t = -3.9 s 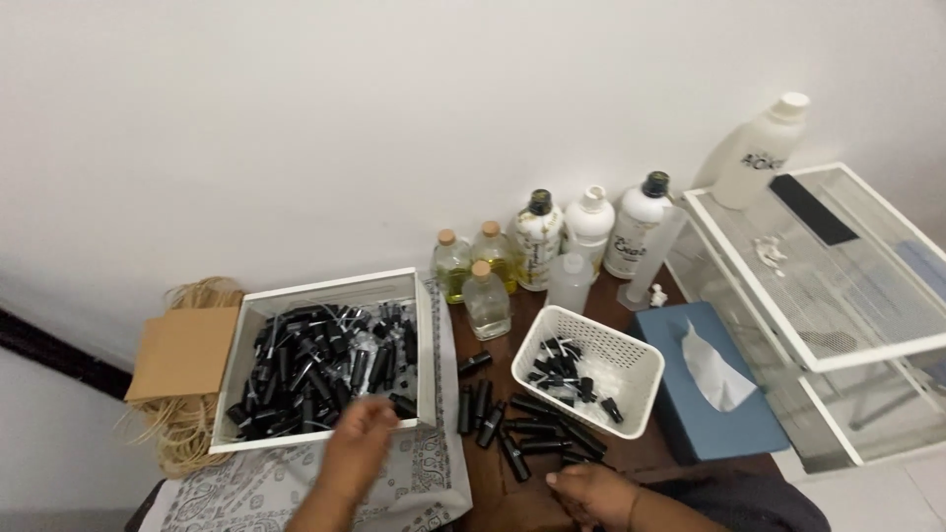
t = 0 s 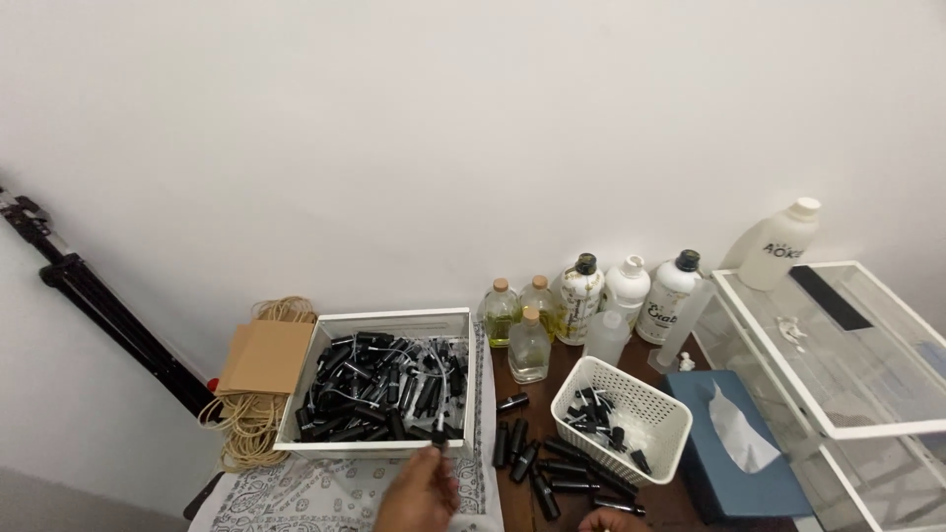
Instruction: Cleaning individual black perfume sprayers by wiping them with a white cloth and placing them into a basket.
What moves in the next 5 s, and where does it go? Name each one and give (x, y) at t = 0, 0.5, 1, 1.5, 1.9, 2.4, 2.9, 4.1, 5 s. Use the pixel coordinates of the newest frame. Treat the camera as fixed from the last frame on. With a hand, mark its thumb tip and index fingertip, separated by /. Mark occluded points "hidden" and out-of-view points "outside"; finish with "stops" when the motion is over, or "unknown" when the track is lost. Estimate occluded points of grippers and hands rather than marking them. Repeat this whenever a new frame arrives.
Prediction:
black perfume sprayer with dip tube: (439, 439) outside outside outside outside outside outside outside outside
left hand: (432, 452)/(445, 450) outside outside outside outside outside outside outside outside

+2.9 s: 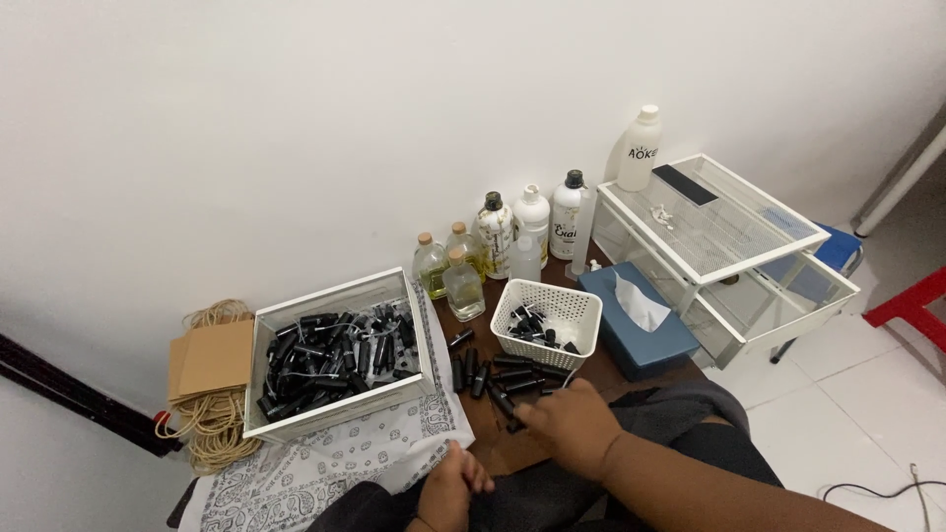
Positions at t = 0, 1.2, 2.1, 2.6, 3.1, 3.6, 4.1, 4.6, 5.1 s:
black perfume sprayer with dip tube: (519, 424) (504, 455) (514, 473) (538, 400) (601, 339) (607, 337) (612, 335) (607, 338) (601, 343)
small crumpled white cloth: hidden hidden hidden (558, 417) (606, 363) stops
left hand: (455, 438)/(468, 478) (502, 465)/(497, 469) (502, 487)/(498, 485) (458, 465)/(459, 445) (367, 441)/(402, 428) stops
right hand: (535, 431)/(520, 416) (505, 450)/(496, 446) (521, 464)/(519, 480) (555, 385)/(545, 419) (616, 327)/(598, 353) (620, 327)/(605, 355) (629, 325)/(607, 351) (622, 328)/(604, 356) (615, 332)/(600, 363)

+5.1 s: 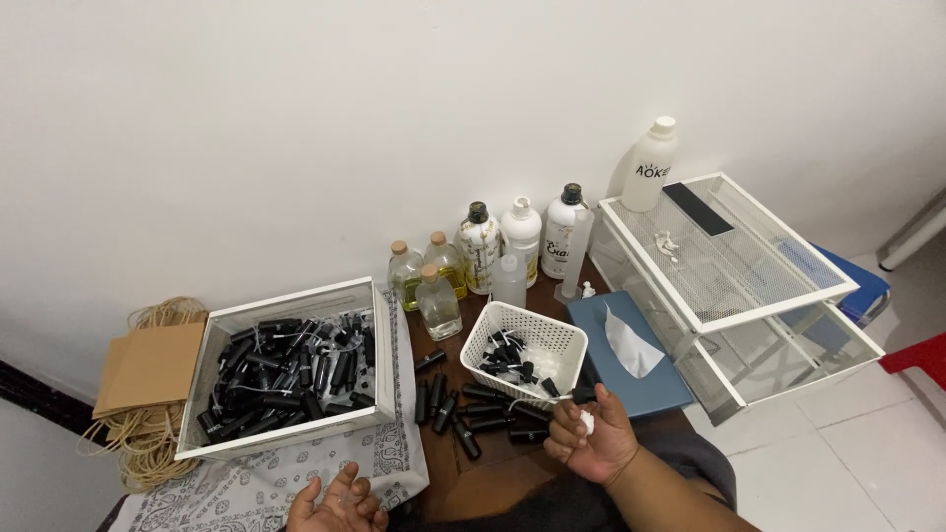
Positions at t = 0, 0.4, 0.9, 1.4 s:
black perfume sprayer with dip tube: (582, 396) (539, 430) (467, 526) (444, 512)
small crumpled white cloth: (587, 423) (562, 458) (515, 470) (469, 481)
left hand: (318, 476)/(354, 465) (386, 471)/(392, 452) (464, 499)/(467, 489) (438, 492)/(441, 488)
right hand: (599, 386)/(579, 419) (550, 446)/(528, 448) outside/(455, 503) (463, 489)/(462, 476)

